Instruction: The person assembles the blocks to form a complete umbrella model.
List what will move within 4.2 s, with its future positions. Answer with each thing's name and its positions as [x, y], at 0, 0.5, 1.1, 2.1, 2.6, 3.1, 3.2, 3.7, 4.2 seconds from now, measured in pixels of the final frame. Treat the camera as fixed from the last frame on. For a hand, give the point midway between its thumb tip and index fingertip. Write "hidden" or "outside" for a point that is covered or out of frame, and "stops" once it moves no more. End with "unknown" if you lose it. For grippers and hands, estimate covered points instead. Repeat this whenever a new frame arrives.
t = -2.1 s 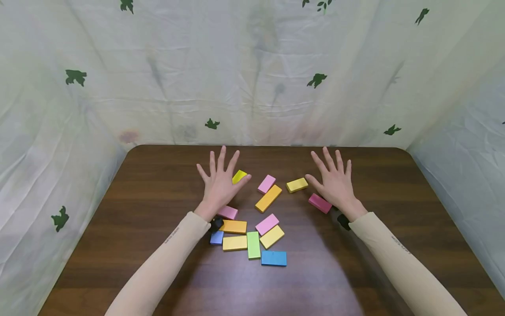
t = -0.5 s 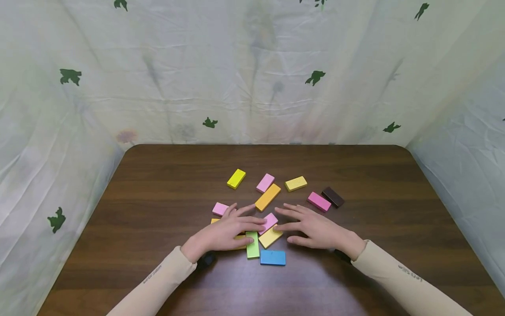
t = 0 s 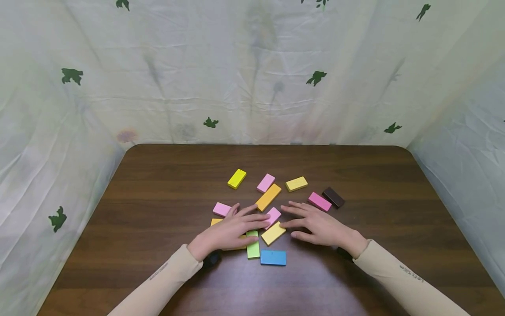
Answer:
light pink block: [271, 217] [274, 210] [279, 200] [278, 202] stops
pale yellow block: [273, 233] [277, 224] [274, 223] [274, 226] [275, 227] stops
left hand: [257, 231] [259, 221] [264, 212] [260, 213] [260, 215] stops

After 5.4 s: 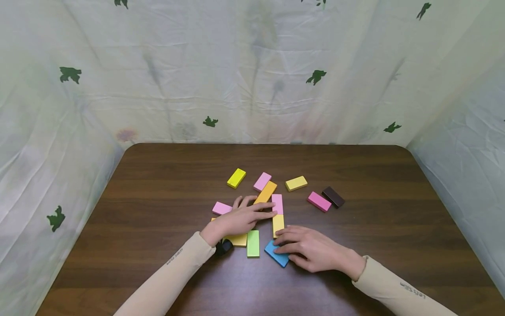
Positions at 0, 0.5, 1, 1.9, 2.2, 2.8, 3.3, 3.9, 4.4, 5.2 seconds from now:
sky blue block: [277, 254] [279, 256] [280, 255] [280, 245] stops
pale yellow block: [296, 183] [296, 183] [296, 183] [296, 183] [296, 183] [296, 183] [296, 183] [296, 182] [303, 176] [311, 172]
right hand: [275, 256] [274, 257] [275, 260] [272, 249] [272, 245] [271, 244] [274, 231] [290, 199] [297, 188] [281, 189]

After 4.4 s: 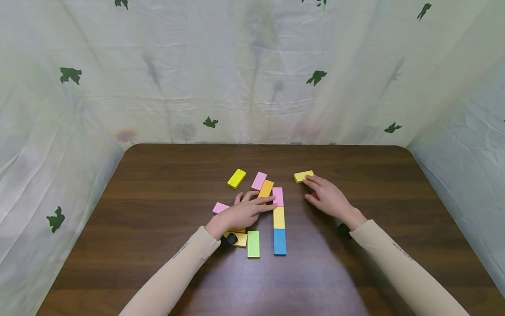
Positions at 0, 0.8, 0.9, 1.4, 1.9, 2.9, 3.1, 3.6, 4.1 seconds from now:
long orange block: [266, 190] [266, 190] [266, 190] [265, 190] [265, 190] [277, 183] [280, 182] [288, 183] [291, 183]
pale yellow block: [303, 176] [312, 171] stops
right hand: [298, 188] [282, 189] [277, 190] [270, 189] [269, 189] [277, 184] [279, 184] [286, 184] [289, 184]

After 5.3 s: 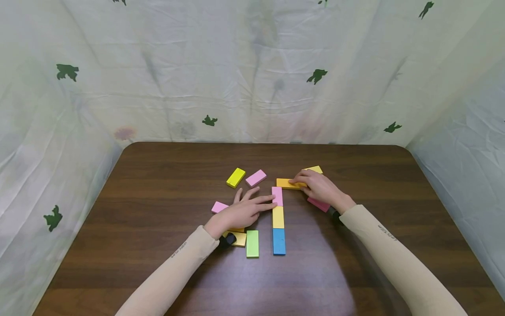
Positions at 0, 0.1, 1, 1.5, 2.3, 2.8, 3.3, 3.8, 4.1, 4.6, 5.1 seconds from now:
long orange block: hidden hidden [229, 226] [229, 226] [232, 227] [232, 223] [236, 223] [247, 220] [248, 216] [251, 205] [255, 194]

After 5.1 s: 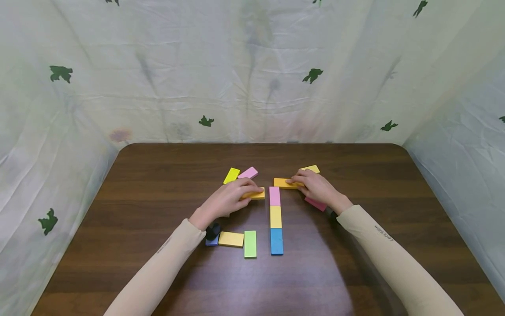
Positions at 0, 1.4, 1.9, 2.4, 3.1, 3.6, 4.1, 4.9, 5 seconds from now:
long orange block: [252, 194] [263, 184] [265, 183] [262, 185] [263, 185] [264, 181] stops
left hand: [249, 195] [258, 182] [260, 182] [254, 184] [256, 183] [259, 189] [262, 191] stops

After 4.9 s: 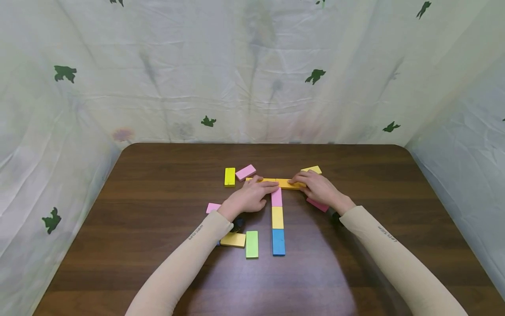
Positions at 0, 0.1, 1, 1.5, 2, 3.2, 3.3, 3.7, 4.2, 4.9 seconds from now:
right hand: [288, 186] [288, 186] [301, 181] [308, 182] [307, 178] [303, 174] stops

